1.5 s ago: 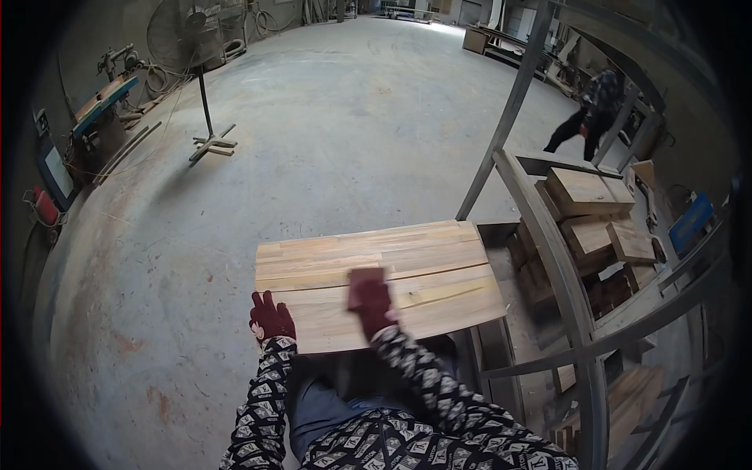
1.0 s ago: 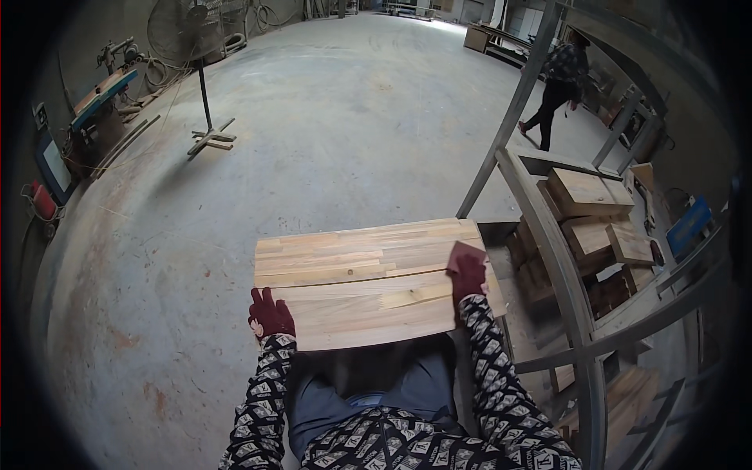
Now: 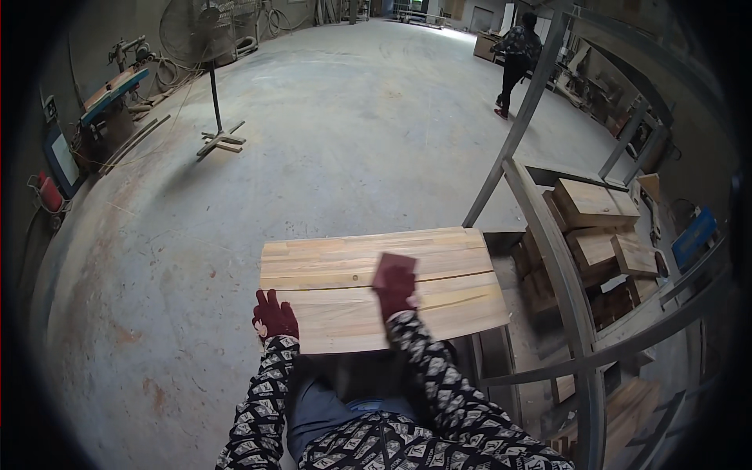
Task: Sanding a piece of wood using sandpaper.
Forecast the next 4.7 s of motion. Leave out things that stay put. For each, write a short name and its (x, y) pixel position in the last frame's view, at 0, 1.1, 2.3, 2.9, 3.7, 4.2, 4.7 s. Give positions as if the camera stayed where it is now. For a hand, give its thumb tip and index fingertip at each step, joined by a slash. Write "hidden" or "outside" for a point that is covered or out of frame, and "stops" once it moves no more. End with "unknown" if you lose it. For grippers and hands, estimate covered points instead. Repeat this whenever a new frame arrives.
reddish-brown folded sandpaper: (395, 271) (387, 276) (400, 274) (488, 286) (485, 300) (377, 314) (275, 330)
left hand: (285, 305)/(271, 292) (283, 306)/(269, 292) (285, 306)/(271, 293) (285, 308)/(271, 294) (291, 310)/(275, 290) (376, 335)/(380, 320) (293, 350)/(284, 339)
right hand: (377, 288)/(387, 268) (374, 295)/(378, 279) (388, 284)/(394, 269) (463, 298)/(473, 282) (463, 316)/(473, 301) (387, 321)/(388, 299) (415, 295)/(423, 276)

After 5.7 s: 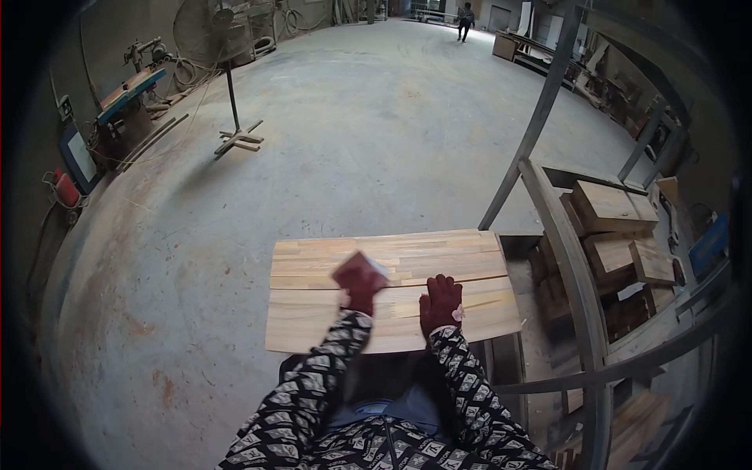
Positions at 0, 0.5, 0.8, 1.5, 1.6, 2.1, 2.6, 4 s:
reddish-brown folded sandpaper: (358, 274) (293, 256) (355, 266) (326, 256) (340, 258) (375, 291) (381, 294) (348, 250)
left hand: (373, 277)/(367, 270) (311, 268)/(300, 260) (363, 280)/(357, 270) (355, 270)/(353, 267) (367, 273)/(370, 260) (359, 281)/(366, 271) (376, 303)/(376, 291) (359, 257)/(356, 252)
right hand: (424, 298)/(430, 287) (423, 298)/(429, 286) (425, 298)/(430, 287) (425, 297)/(430, 286) (425, 297)/(430, 286) (455, 280)/(438, 267) (386, 293)/(401, 269) (399, 309)/(400, 294)

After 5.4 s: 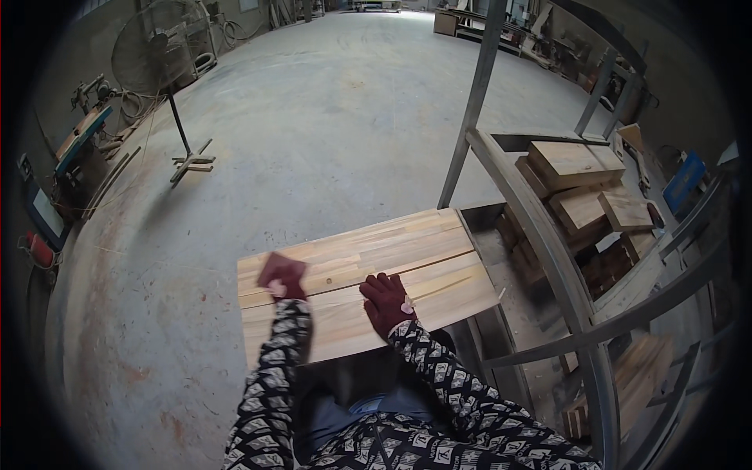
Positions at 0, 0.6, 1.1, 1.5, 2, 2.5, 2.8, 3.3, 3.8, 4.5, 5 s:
reddish-brown folded sandpaper: (282, 273) (237, 296) (317, 281) (296, 259) (267, 279) (342, 278) (240, 276) (346, 271) (312, 253) (260, 268) (280, 275)
left hand: (296, 281)/(293, 270) (249, 293)/(242, 289) (334, 289)/(329, 279) (311, 260)/(305, 257) (287, 285)/(284, 277) (358, 290)/(354, 281) (260, 268)/(255, 270) (355, 289)/(358, 280) (321, 257)/(320, 250) (273, 264)/(265, 262) (295, 281)/(291, 275)

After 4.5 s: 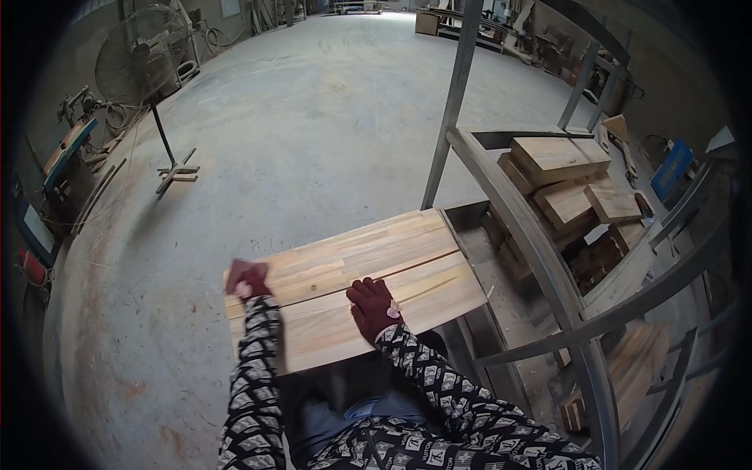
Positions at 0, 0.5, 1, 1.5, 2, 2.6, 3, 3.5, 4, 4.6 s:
reddish-brown folded sandpaper: (247, 277) (267, 284) (332, 276) (234, 290) (276, 287) (328, 291) (226, 293) (293, 275) (343, 251) (299, 262)
left hand: (259, 272)/(252, 271) (282, 289)/(278, 283) (342, 288)/(342, 277) (248, 287)/(242, 281) (290, 288)/(285, 282) (342, 303)/(341, 298) (233, 293)/(229, 289) (307, 284)/(301, 282) (356, 255)/(353, 250) (316, 254)/(307, 249)

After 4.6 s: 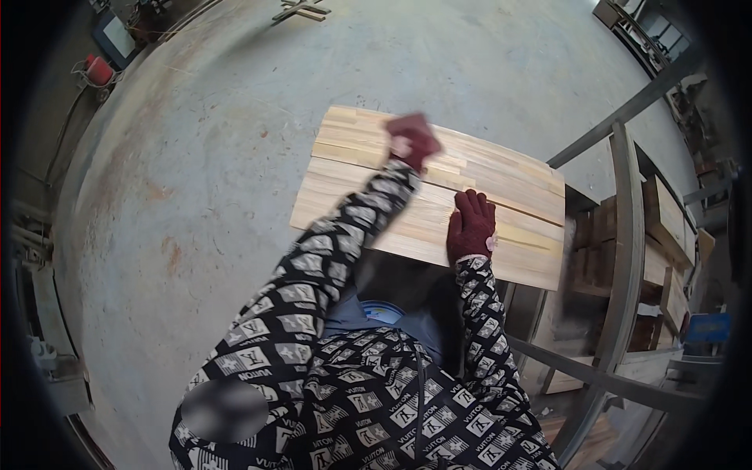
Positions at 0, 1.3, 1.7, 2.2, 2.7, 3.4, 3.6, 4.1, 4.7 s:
reddish-brown folded sandpaper: (412, 137) (307, 200) (468, 213) (494, 232) (474, 231) (471, 212) (550, 227) (440, 196) (385, 176)
left hand: (435, 140)/(428, 131) (326, 207)/(322, 197) (471, 232)/(479, 214) (375, 174)/(356, 145) (349, 161)/(330, 144) (346, 161)/(331, 145) (346, 160)/(332, 145) (340, 164)/(330, 148) (337, 167)/(331, 152)
right hand: (459, 214)/(460, 198) (461, 212)/(461, 201) (494, 218)/(477, 205) (489, 230)/(499, 213) (466, 249)/(470, 227) (456, 228)/(463, 206) (540, 221)/(546, 210) (429, 215)/(439, 189) (384, 201)/(381, 175)

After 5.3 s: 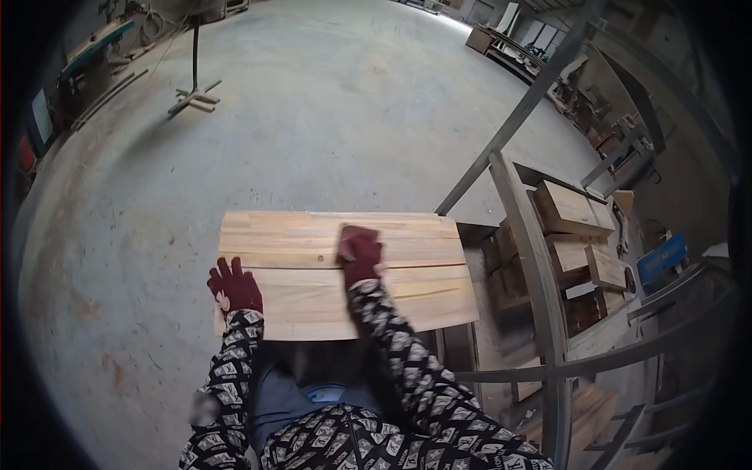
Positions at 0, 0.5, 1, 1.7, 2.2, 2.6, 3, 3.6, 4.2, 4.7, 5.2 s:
reddish-brown folded sandpaper: (358, 244) (427, 239) (334, 246) (325, 237) (391, 226) (355, 215) (393, 228) (454, 257) (345, 251) (316, 251) (448, 242)
right hand: (345, 257)/(349, 244) (421, 249)/(420, 237) (331, 263)/(325, 253) (321, 255)/(317, 243) (368, 230)/(374, 220) (351, 229)/(351, 220) (364, 234)/(371, 221) (440, 256)/(446, 250) (343, 273)/(342, 257) (315, 267)/(320, 256) (433, 249)/(438, 240)

